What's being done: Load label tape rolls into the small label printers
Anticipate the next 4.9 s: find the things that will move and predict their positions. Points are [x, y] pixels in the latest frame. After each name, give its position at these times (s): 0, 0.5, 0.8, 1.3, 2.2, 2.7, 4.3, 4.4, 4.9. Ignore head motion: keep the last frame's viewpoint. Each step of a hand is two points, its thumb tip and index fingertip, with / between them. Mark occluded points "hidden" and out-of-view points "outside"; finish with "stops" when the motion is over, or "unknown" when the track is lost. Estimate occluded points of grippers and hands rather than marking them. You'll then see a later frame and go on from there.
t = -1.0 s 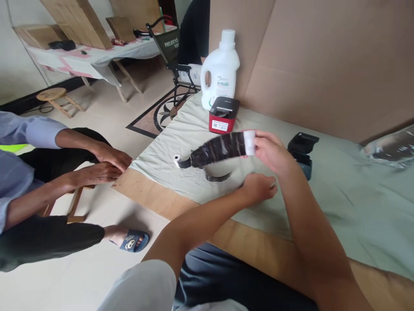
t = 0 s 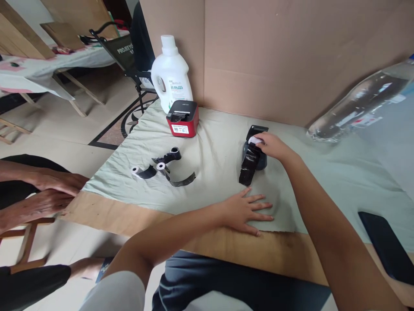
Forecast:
right hand: [258, 143]/[252, 139] [260, 143]/[251, 138] [259, 145]/[252, 141] [258, 146]/[257, 141] [265, 138]/[265, 133] [268, 137]/[265, 131] [254, 156]/[259, 150] [245, 148]/[252, 142] [242, 148]/[251, 142]

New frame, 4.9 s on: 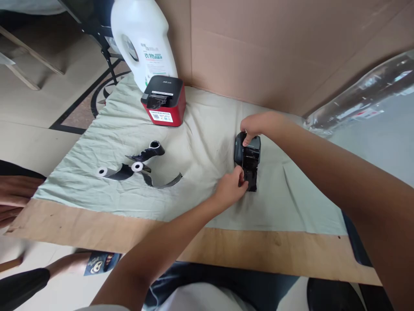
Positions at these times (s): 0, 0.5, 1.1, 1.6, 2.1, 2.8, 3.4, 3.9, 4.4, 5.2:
small black label printer: [247, 150] [250, 151] [251, 151] [249, 152] [249, 152] [249, 153] [252, 150] [334, 145] [332, 150] [333, 150]
left hand: [245, 184]/[241, 181] [245, 183]/[240, 181] [244, 183]/[241, 181] [245, 183]/[240, 181] [246, 183]/[241, 181] [248, 183]/[242, 183] [246, 164]/[249, 141] [325, 160]/[325, 139] [323, 161]/[326, 137] [160, 81]/[155, 84]
right hand: [237, 141]/[246, 135] [242, 137]/[252, 131] [249, 141]/[257, 136] [250, 144]/[258, 137] unknown

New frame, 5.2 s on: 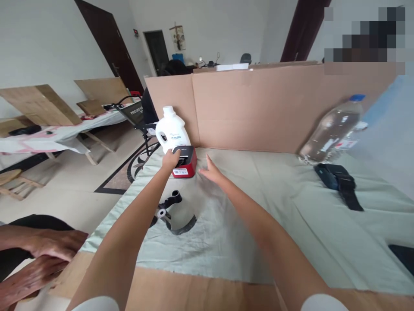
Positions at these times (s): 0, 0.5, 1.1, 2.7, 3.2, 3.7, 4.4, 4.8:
red and black label printer: [184, 162] [190, 159] [254, 190] [255, 193] stops
left hand: [178, 150]/[175, 152] [182, 155]/[185, 148] [241, 189]/[237, 178] unknown
right hand: [198, 171]/[205, 153] [190, 174]/[203, 151] [254, 212]/[266, 185] unknown

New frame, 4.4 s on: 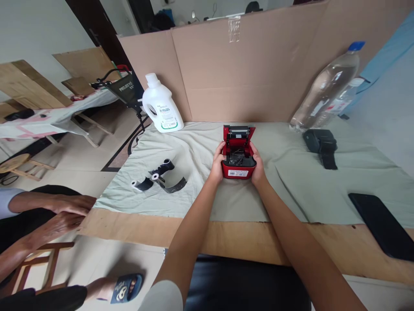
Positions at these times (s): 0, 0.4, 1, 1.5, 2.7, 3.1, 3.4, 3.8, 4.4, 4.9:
red and black label printer: [238, 159] [238, 159] [239, 156] [241, 151] [238, 159] stops
label roll with crumpled black tail: [238, 156] [238, 156] [233, 151] [170, 134] [169, 153] stops
label roll with long curved black tail: [157, 178] [157, 178] [157, 178] [157, 178] [211, 143] [234, 151] [237, 153] [238, 153] [239, 155] hidden
left hand: [225, 157]/[226, 143] [225, 152]/[232, 156] [222, 150]/[226, 149] [225, 149]/[227, 148] [225, 152]/[227, 150] [229, 160]/[230, 151] [229, 159]/[235, 158] [227, 161]/[237, 159] [234, 173]/[243, 167] [235, 172]/[244, 167]
right hand: [253, 155]/[249, 141] [254, 153]/[247, 148] [239, 153]/[236, 150] [174, 140]/[172, 134] [217, 144]/[212, 138] [236, 151]/[231, 146] [238, 152]/[234, 151] [236, 150]/[233, 150] [253, 137]/[253, 137] [254, 149]/[254, 138]

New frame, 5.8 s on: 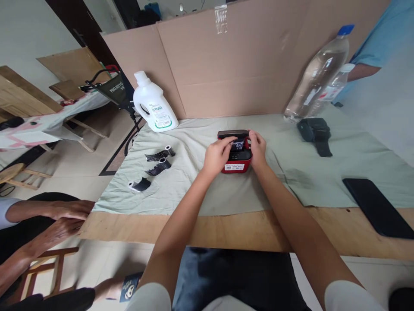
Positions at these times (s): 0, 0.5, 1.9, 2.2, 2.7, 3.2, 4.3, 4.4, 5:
left hand: [230, 143]/[238, 139] [230, 134]/[238, 131] [225, 139]/[229, 136] [220, 145]/[219, 133] [221, 147]/[221, 135] [221, 146]/[221, 136] [222, 147]/[221, 136] [222, 147]/[221, 136] [215, 142]/[216, 133]
right hand: [250, 130]/[247, 131] [250, 129]/[247, 130] [249, 145]/[247, 133] [248, 145]/[247, 133] [248, 147]/[251, 132] [249, 147]/[252, 132] [249, 148]/[249, 133] [249, 147]/[249, 133] [238, 167]/[244, 144]

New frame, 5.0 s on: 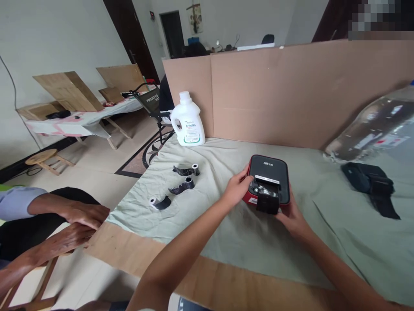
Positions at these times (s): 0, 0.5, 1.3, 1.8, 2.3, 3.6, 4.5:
small black label printer: [367, 180] [367, 180] [367, 180] [367, 180] [358, 176] [259, 176] [257, 177]
red and black label printer: [267, 184] [199, 147] [194, 148] stops
left hand: [252, 175]/[251, 163] [191, 140]/[192, 136] [184, 146]/[186, 141] [181, 141]/[182, 133] [254, 236]/[262, 218] [255, 246]/[262, 227] [254, 244]/[260, 226]

